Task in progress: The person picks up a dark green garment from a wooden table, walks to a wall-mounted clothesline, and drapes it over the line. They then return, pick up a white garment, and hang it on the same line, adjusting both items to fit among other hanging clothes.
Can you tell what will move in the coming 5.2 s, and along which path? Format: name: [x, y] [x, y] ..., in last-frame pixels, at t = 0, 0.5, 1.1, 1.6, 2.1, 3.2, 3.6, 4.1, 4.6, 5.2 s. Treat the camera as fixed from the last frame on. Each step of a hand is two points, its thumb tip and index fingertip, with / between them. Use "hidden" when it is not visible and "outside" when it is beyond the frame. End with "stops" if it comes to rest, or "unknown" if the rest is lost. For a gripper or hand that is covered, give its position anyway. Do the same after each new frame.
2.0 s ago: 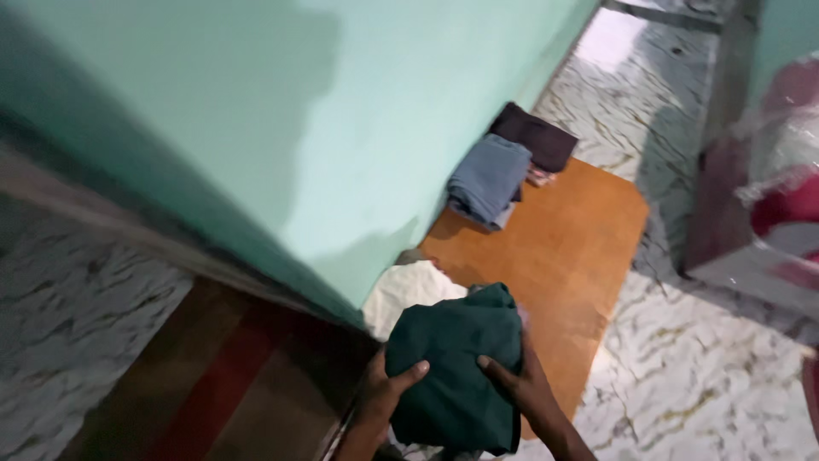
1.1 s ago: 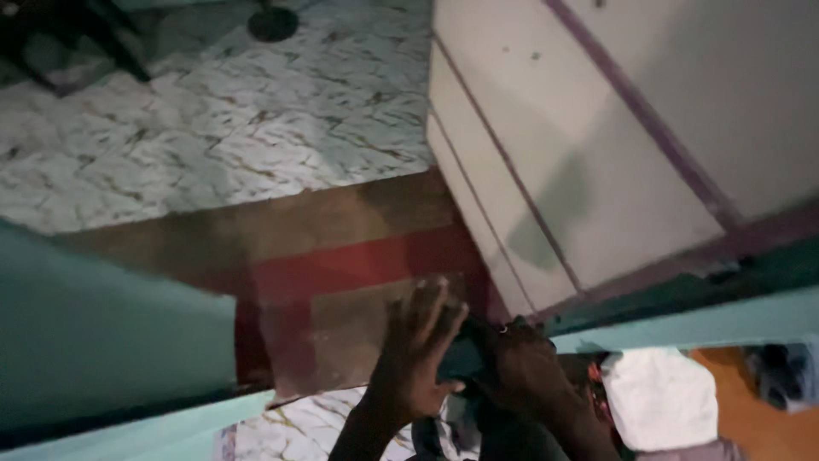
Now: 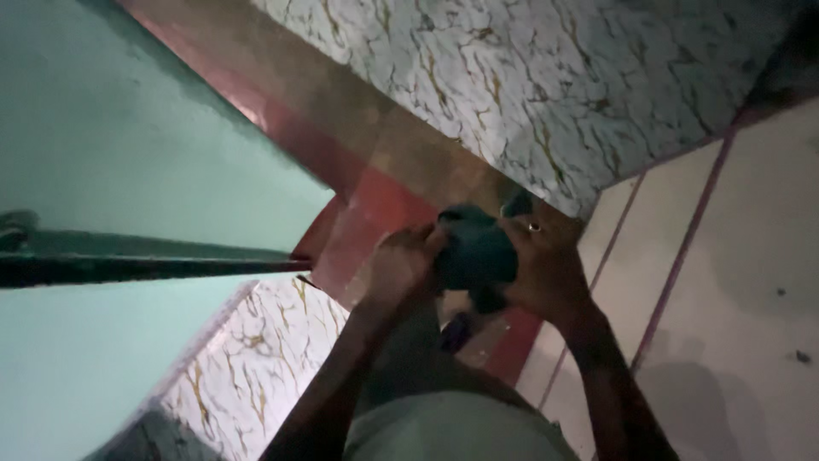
dark green garment: [476, 252] [472, 142] [442, 167] [418, 177] [263, 45] outside outside outside outside outside
left hand: [442, 276]/[447, 229] [444, 164]/[445, 120] [421, 196]/[409, 170] [416, 219]/[396, 192] [260, 78]/[227, 49] outside outside outside outside outside
right hand: [499, 289]/[506, 224] [502, 163]/[494, 104] [472, 177]/[443, 130] [452, 171]/[407, 141] [303, 47]/[251, 5] outside outside outside outside outside

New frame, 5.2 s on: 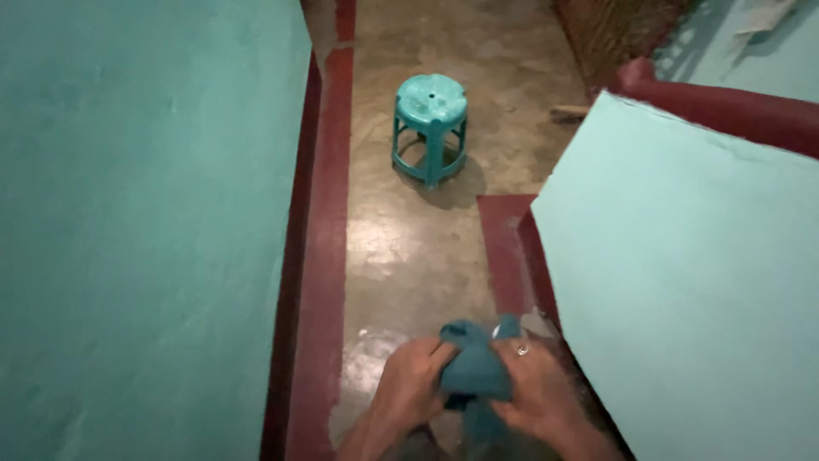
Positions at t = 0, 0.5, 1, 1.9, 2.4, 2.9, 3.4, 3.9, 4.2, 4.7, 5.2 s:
dark green garment: [473, 369] [479, 207] [506, 69] outside outside outside outside outside outside outside outside
left hand: [443, 386]/[455, 354] [453, 224]/[463, 192] [488, 84]/[494, 54] outside outside outside outside outside outside outside outside
right hand: [490, 394]/[489, 340] [491, 233]/[490, 194] [518, 87]/[518, 59] outside outside outside outside outside outside outside outside

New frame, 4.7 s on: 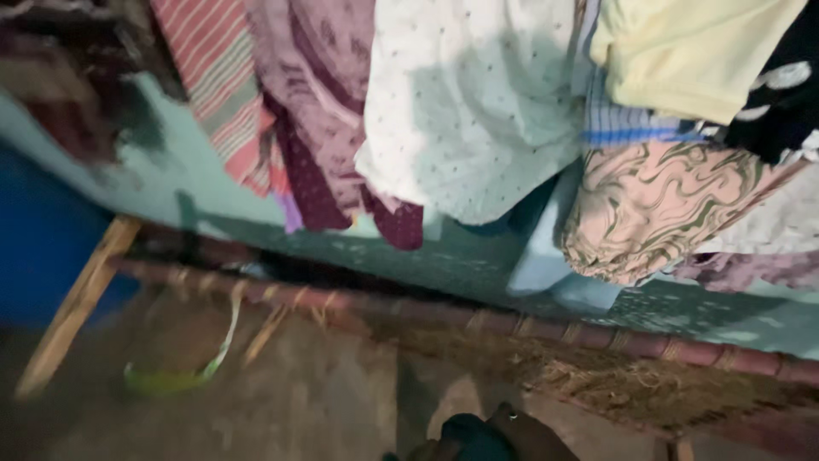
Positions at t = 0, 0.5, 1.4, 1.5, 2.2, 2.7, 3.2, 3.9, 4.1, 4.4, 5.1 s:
dark green garment: [473, 438] [505, 386] [596, 361] [581, 349] [571, 367] [652, 355] [811, 292] outside outside outside [466, 42]
left hand: outside/[455, 411] [477, 372]/[471, 339] [592, 346]/[617, 329] [578, 331]/[602, 316] [548, 321]/[573, 300] [637, 322]/[702, 309] [752, 191]/outside outside outside outside outside
right hand: [492, 456]/[479, 405] [523, 431]/[537, 397] [547, 402]/[630, 380] [546, 397]/[616, 386] outside/[635, 422] [715, 448]/[740, 362] outside outside outside outside outside

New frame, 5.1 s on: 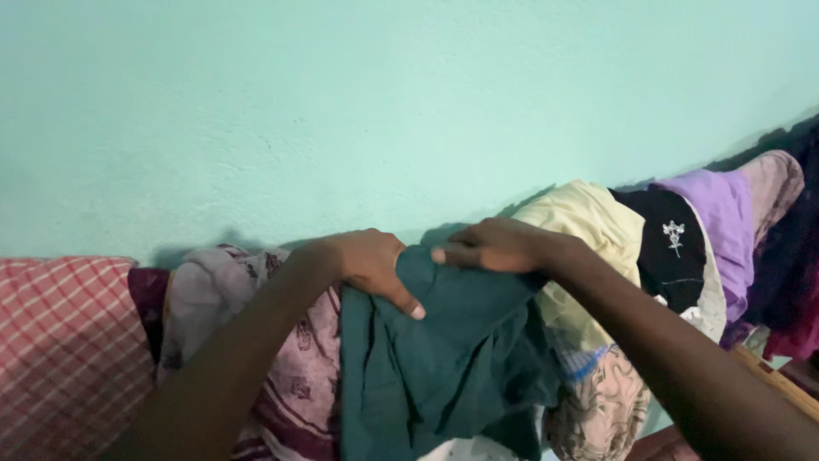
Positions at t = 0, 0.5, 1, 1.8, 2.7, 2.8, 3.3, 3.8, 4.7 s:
dark green garment: [442, 346] [435, 348] [435, 353] [431, 348] [416, 341] [417, 340] [405, 329] [441, 332] [437, 334]
mauve printed cloth: [250, 339] [250, 339] [250, 339] [250, 339] [250, 339] [250, 339] [250, 339] [250, 339] [270, 362]
left hand: [410, 320]/[401, 286] [414, 322]/[405, 275] [440, 322]/[409, 265] [430, 302]/[390, 263] [407, 297]/[367, 272] [395, 302]/[354, 279] [348, 295]/[344, 275] [402, 273]/[385, 292] [245, 307]/[215, 305]
right hand: [439, 258]/[456, 252] [463, 302]/[466, 246] [460, 300]/[457, 238] [465, 288]/[466, 241] [463, 285]/[464, 241] [465, 284]/[465, 238] [444, 286]/[444, 240] [482, 260]/[484, 238] [495, 263]/[492, 231]

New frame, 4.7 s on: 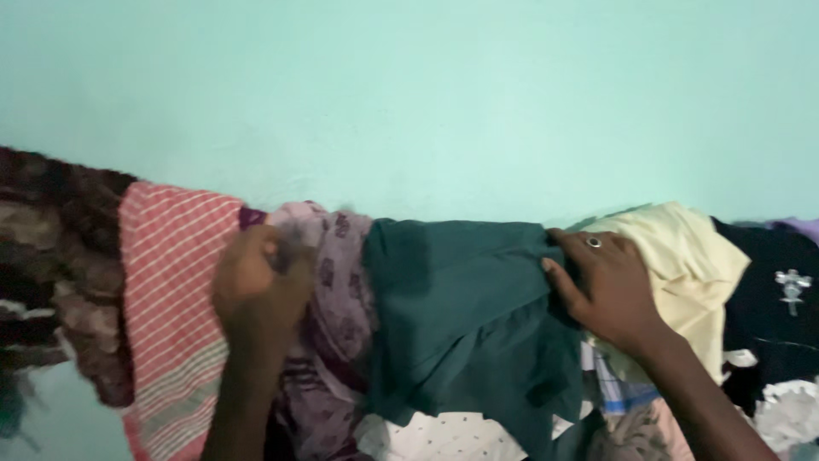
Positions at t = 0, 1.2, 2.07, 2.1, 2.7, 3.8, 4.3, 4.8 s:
mauve printed cloth: [326, 301] [311, 305] [343, 241] stops
black embroidered garment: [772, 301] [772, 301] [756, 311] [759, 311] [775, 312] [793, 309] stops
lavender garment: [796, 228] [796, 228] [796, 228] [796, 228] [796, 228] outside outside outside
left hand: [312, 245]/[291, 239] [260, 202]/[253, 206] [615, 267]/[594, 221] [626, 267]/[601, 220] [642, 283]/[616, 216] [649, 287]/[616, 218] [651, 289]/[613, 222] [652, 284]/[623, 217]
right hand: [547, 262]/[553, 230] [546, 263]/[557, 240] [761, 249]/[786, 236] [770, 243]/[809, 237] outside outside outside outside

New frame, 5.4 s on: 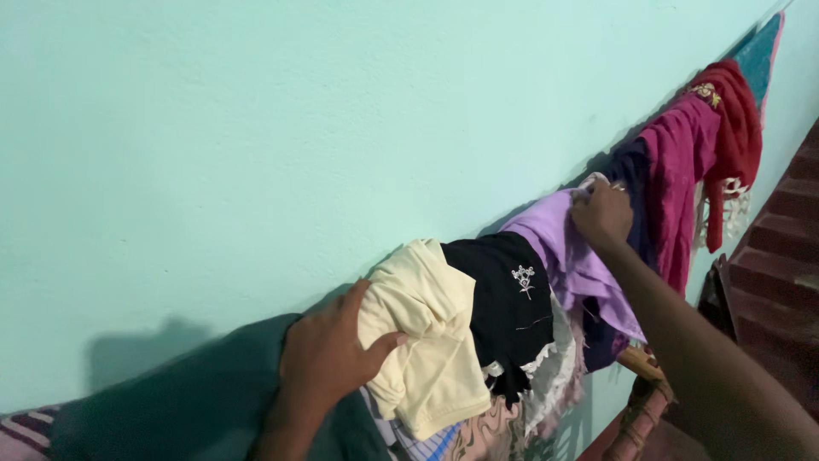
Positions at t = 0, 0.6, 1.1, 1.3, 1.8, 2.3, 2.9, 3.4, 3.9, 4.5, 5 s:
black embroidered garment: [509, 301] [508, 303] [514, 293] [496, 300] [513, 278] stops
left hand: [402, 337]/[361, 279] [396, 338]/[354, 277] [385, 347]/[351, 287] [387, 344]/[350, 287] [382, 326]/[338, 284] [355, 312]/[343, 287] [380, 322]/[349, 297] [388, 345]/[352, 298] [391, 354]/[353, 303] [381, 354]/[344, 308] [379, 360]/[343, 308]
right hand: [576, 194]/[590, 190] [516, 239]/[526, 245] [534, 232]/[543, 234] [491, 247]/[505, 248] [452, 262]/[474, 277] [432, 356]/[378, 311] [422, 401]/[390, 372] [387, 325]/[370, 275] [401, 326]/[400, 275] [439, 307]/[454, 276] [463, 314]/[474, 314]

